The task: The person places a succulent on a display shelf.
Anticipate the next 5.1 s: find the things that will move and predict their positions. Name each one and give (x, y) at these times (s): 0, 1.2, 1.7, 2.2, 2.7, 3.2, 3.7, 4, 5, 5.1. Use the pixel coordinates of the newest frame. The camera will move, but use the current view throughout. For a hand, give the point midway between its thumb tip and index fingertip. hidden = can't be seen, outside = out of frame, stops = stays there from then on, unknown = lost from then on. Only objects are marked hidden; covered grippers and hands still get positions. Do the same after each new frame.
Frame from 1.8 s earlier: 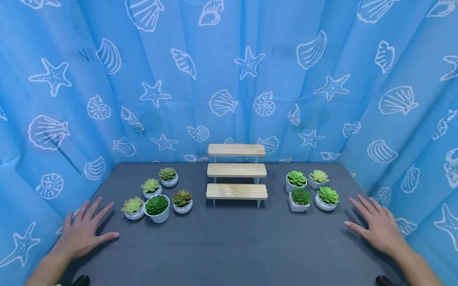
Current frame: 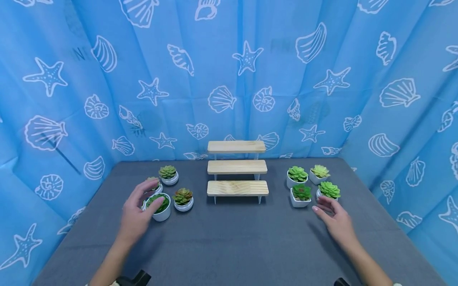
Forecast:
dark green succulent in square white pot: (301, 196) (301, 196) (299, 196) (294, 199) (290, 187) (283, 172) (273, 151) (267, 141) (257, 136) (257, 135)
left hand: (165, 189) (214, 182) (219, 183) stops
right hand: (320, 201) (306, 195) (304, 196) (300, 198) (295, 187) (289, 170) (279, 149) (273, 140) (263, 134) (264, 134)

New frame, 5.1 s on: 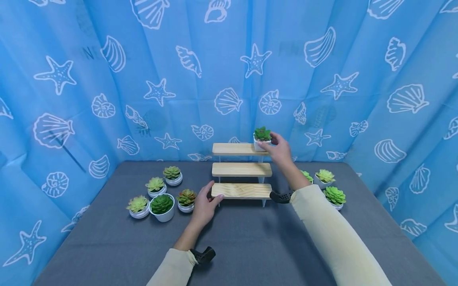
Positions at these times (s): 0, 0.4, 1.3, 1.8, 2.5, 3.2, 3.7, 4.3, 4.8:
green succulent in tall round white pot: (306, 177) (306, 177) (306, 177) (306, 177) (302, 182) (301, 182) (294, 176) (284, 168) (276, 164)
right hand: (270, 137) (276, 138) (299, 163) (307, 169) (309, 177) (306, 179) (299, 172) (289, 165) (280, 162)

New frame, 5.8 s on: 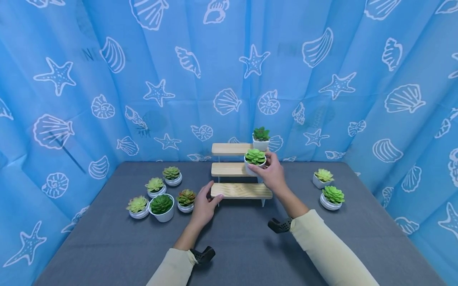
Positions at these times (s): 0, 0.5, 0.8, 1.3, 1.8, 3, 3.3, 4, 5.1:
green succulent in tall round white pot: (255, 161) (245, 161) stops
bright green succulent in low ribbed pot: (332, 198) (332, 198) (332, 198) (332, 198) (332, 198) (332, 198) (332, 198) (333, 198) (307, 193)
right hand: (261, 159) (251, 159) (249, 158) (250, 157) (262, 162) (325, 185) (335, 189) (341, 198) (314, 194)

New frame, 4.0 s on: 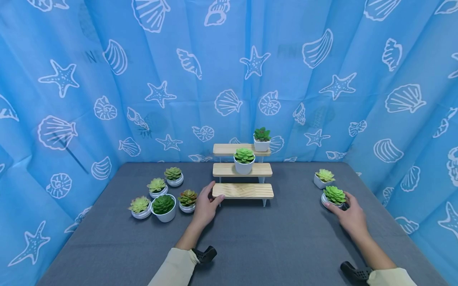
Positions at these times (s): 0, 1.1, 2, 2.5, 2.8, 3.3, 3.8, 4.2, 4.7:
bright green succulent in low ribbed pot: (333, 198) (308, 193) (278, 165) (268, 161) stops
right hand: (342, 198) (315, 194) (283, 165) (274, 161) (272, 161) (275, 163) (299, 159) (316, 158) (328, 166)

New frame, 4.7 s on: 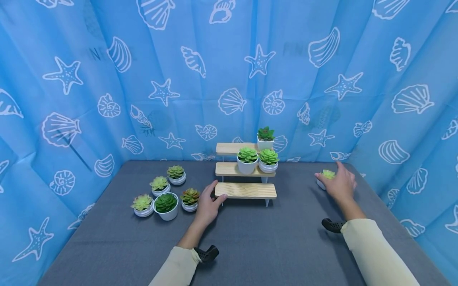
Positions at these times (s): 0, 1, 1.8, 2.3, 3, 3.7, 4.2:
pale green succulent in square white pot: (326, 178) (328, 179) (319, 185) (305, 189) (288, 186) (270, 187) (267, 185)
right hand: (332, 167) (337, 180) (328, 186) (314, 190) (296, 187) (278, 187) (275, 185)

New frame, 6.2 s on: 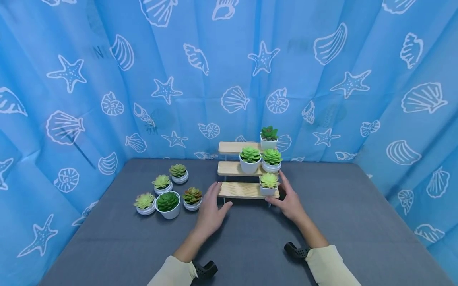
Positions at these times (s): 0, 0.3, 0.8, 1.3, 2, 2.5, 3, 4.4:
pink-tipped pale succulent in low ribbed pot: (145, 203) (145, 203) (145, 203) (145, 203) (145, 203) (145, 203) (144, 205) (168, 197)
left hand: (231, 192) (225, 195) (189, 191) (158, 192) (149, 196) (147, 199) (146, 200) (169, 193)

